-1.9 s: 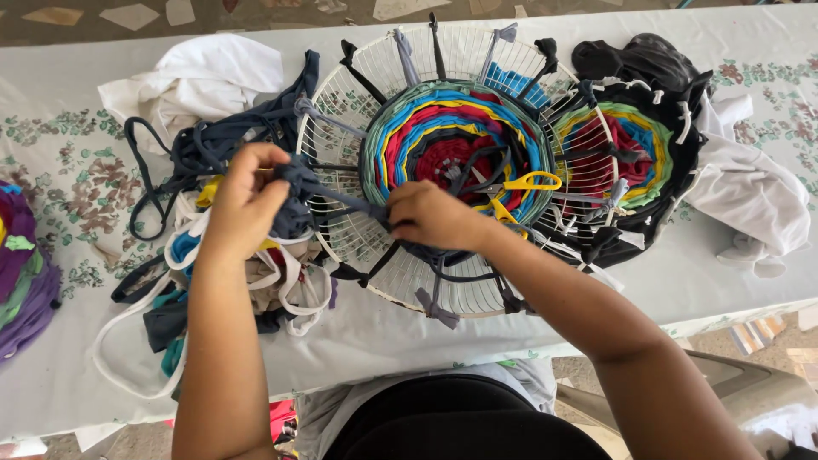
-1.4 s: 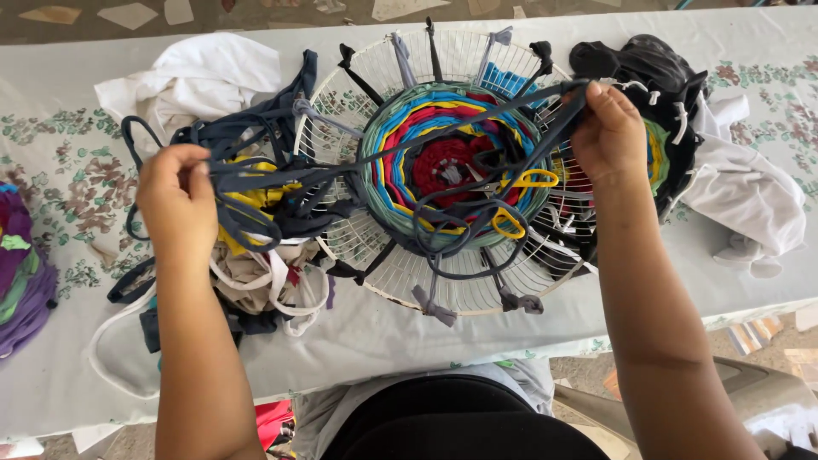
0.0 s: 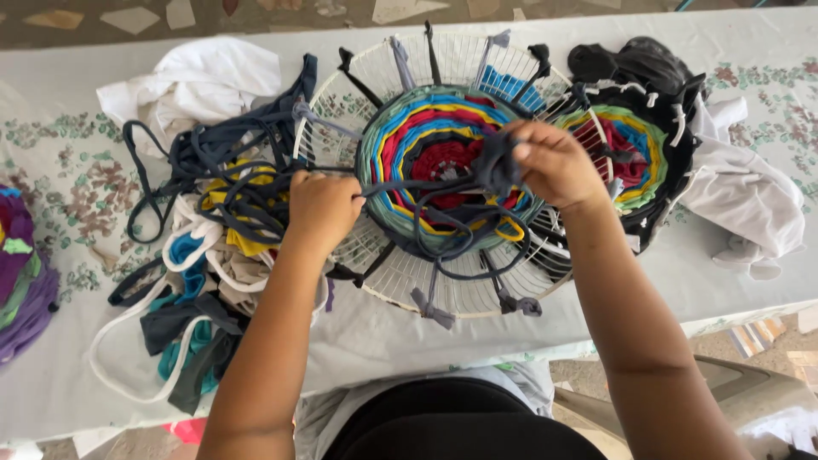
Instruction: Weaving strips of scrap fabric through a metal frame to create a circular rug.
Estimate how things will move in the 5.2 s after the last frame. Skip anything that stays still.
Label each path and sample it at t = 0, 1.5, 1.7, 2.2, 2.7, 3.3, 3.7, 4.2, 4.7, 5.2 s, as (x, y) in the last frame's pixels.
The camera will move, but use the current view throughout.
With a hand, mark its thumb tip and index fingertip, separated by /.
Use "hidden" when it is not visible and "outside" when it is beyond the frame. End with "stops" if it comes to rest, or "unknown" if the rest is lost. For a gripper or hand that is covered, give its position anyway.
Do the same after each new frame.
long navy fabric strip: (447, 185) (452, 178) (456, 179) (456, 202) (463, 188) (462, 191) (465, 198) (465, 185) (466, 186) (411, 187)
left hand: (360, 202)/(348, 197) (375, 199)/(374, 191) (350, 204)/(354, 210) (356, 190)/(355, 184) (302, 195)/(301, 200) (367, 159)/(364, 164) (369, 175)/(368, 175) (361, 170)/(362, 164) (224, 160)/(223, 160) (356, 190)/(357, 153)
right hand: (529, 136)/(522, 134) (536, 105)/(522, 109) (550, 93)/(544, 103) (481, 120)/(478, 117) (560, 86)/(551, 89) (495, 130)/(491, 123) (481, 162)/(482, 153) (519, 132)/(513, 131) (635, 96)/(622, 101) (382, 216)/(379, 205)

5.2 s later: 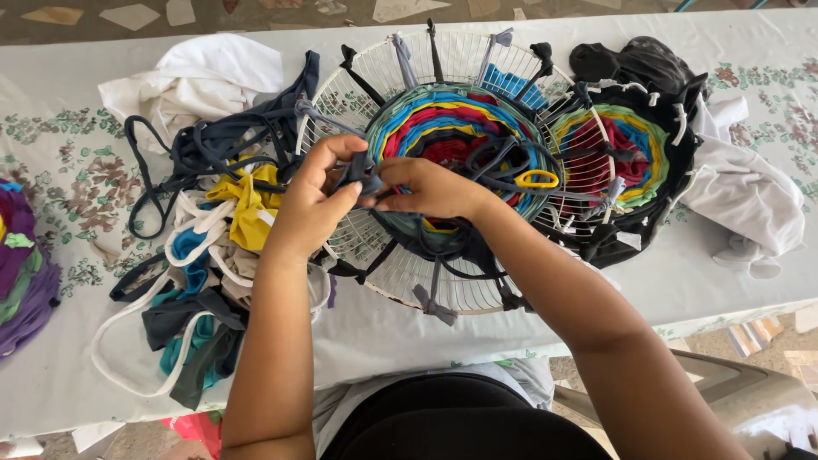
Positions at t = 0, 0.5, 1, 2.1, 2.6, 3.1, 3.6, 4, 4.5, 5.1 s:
long navy fabric strip: (415, 185) (469, 181) (470, 217) (461, 221) (474, 177) (467, 210) (476, 189) (472, 162) (482, 176) (485, 175)
left hand: (361, 188)/(363, 151) (213, 186)/(217, 181) (336, 176)/(332, 171) (403, 165)/(401, 154) (280, 193)/(280, 179) (400, 174)/(396, 163) (301, 199)/(281, 207) (429, 156)/(411, 149) (269, 194)/(264, 193) (329, 185)/(326, 174)
right hand: (386, 215)/(383, 203) (595, 76)/(586, 79) (435, 197)/(435, 184) (445, 201)/(444, 184) (643, 78)/(632, 75) (440, 192)/(435, 185) (560, 113)/(560, 121) (433, 205)/(424, 203) (594, 93)/(590, 95) (571, 106)/(573, 103)

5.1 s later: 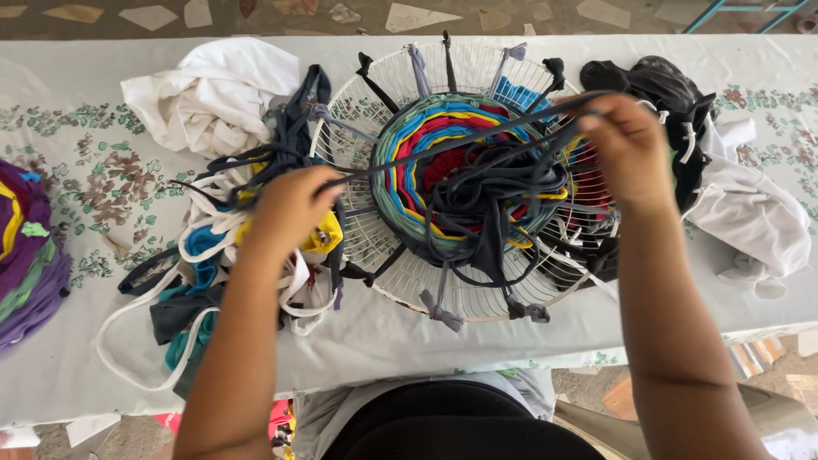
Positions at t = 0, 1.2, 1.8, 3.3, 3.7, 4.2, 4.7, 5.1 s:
long navy fabric strip: (495, 185) (494, 190) (493, 188) (503, 179) (479, 210) (495, 185) (493, 190) (475, 204)
left hand: (340, 189)/(337, 178) (270, 185)/(266, 178) (372, 178)/(370, 170) (414, 184)/(403, 180) (349, 198)/(337, 179) (189, 172)/(187, 173) (366, 176)/(358, 171) (425, 174)/(420, 151)
right hand: (583, 120)/(585, 118) (664, 87)/(661, 97) (521, 146)/(523, 142) (427, 219)/(428, 203) (469, 198)/(469, 193) (672, 104)/(662, 111) (516, 156)/(524, 145) (467, 183)/(468, 169)

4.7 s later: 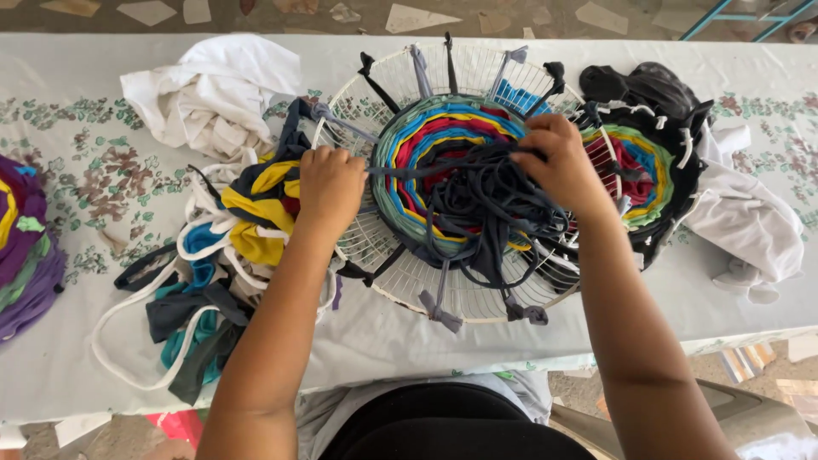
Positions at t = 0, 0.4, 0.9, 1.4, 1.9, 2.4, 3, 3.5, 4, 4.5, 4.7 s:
long navy fabric strip: (492, 192) (476, 204) (498, 187) (480, 205) (488, 201) (480, 195) (482, 191) (485, 190) stops
left hand: (366, 175)/(358, 171) (426, 174)/(422, 151) (284, 153)/(287, 143) (405, 177)/(407, 152) (200, 146)/(217, 118) (459, 228)/(462, 216) (448, 230)/(444, 209) (451, 234)/(447, 223) (444, 242)/(438, 234) (436, 235)/(435, 225) (444, 234)/(446, 228)
right hand: (516, 158)/(523, 147) (468, 184)/(469, 170) (608, 99)/(606, 106) (475, 175)/(471, 176) (497, 158)/(504, 156) (484, 207)/(482, 201) (483, 210)/(472, 203) (469, 228)/(461, 219) (465, 233)/(462, 224) (445, 255)/(454, 250) (462, 237)/(455, 218)

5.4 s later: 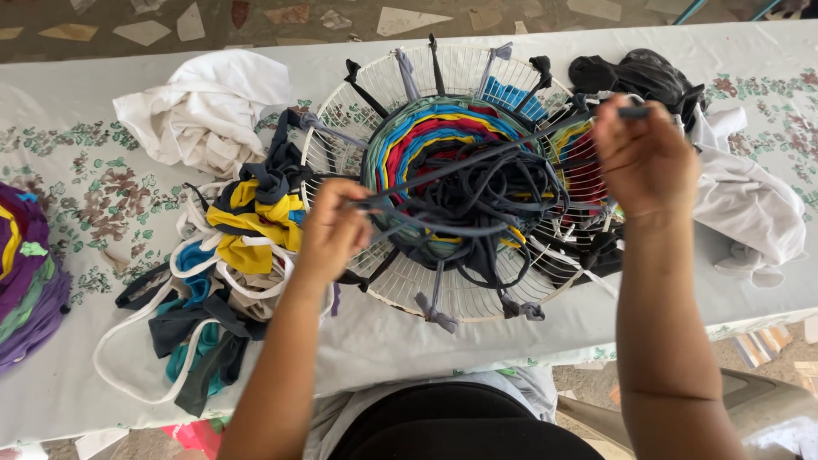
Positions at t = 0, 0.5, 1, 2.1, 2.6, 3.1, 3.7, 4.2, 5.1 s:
long navy fabric strip: (479, 192) (461, 204) (456, 224) (458, 209) (464, 195) (442, 223) (464, 198) (451, 215) (468, 198)
left hand: (361, 209)/(360, 197) (353, 215)/(352, 207) (406, 224)/(408, 218) (400, 213)/(402, 209) (256, 195)/(257, 186) (410, 219)/(412, 216) (263, 207)/(263, 203) (433, 207)/(431, 201) (381, 196)/(382, 187)
right hand: (661, 109)/(648, 105) (501, 174)/(501, 154) (443, 209)/(443, 205) (482, 193)/(481, 187) (617, 122)/(604, 130) (452, 211)/(455, 210) (685, 95)/(671, 102) (452, 213)/(446, 165) (527, 142)/(540, 107)

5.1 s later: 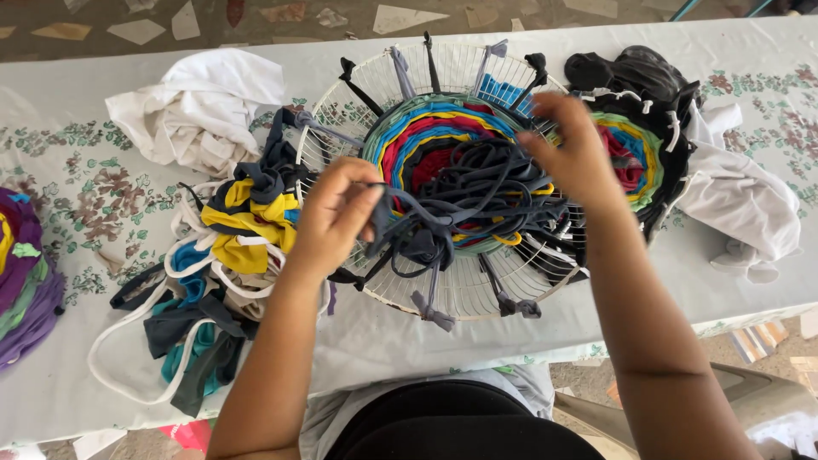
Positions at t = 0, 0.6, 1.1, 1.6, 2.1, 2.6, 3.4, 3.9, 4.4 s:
long navy fabric strip: (463, 194) (458, 196) (454, 211) (458, 202) (461, 196) (457, 197) (476, 214) (467, 202) (458, 197)
left hand: (376, 192)/(376, 184) (276, 182)/(279, 174) (404, 181)/(400, 173) (423, 179)/(422, 175) (397, 220)/(401, 214) (309, 217)/(310, 215) (471, 175)/(464, 205) (452, 194)/(446, 214) (234, 198)/(245, 210)
right hand: (522, 137)/(535, 102) (715, 75)/(698, 105) (471, 188)/(469, 143) (540, 140)/(532, 164) (591, 83)/(575, 105) (648, 91)/(637, 105) (527, 137)/(513, 157) (530, 138)/(511, 157) (750, 93)/(714, 113)

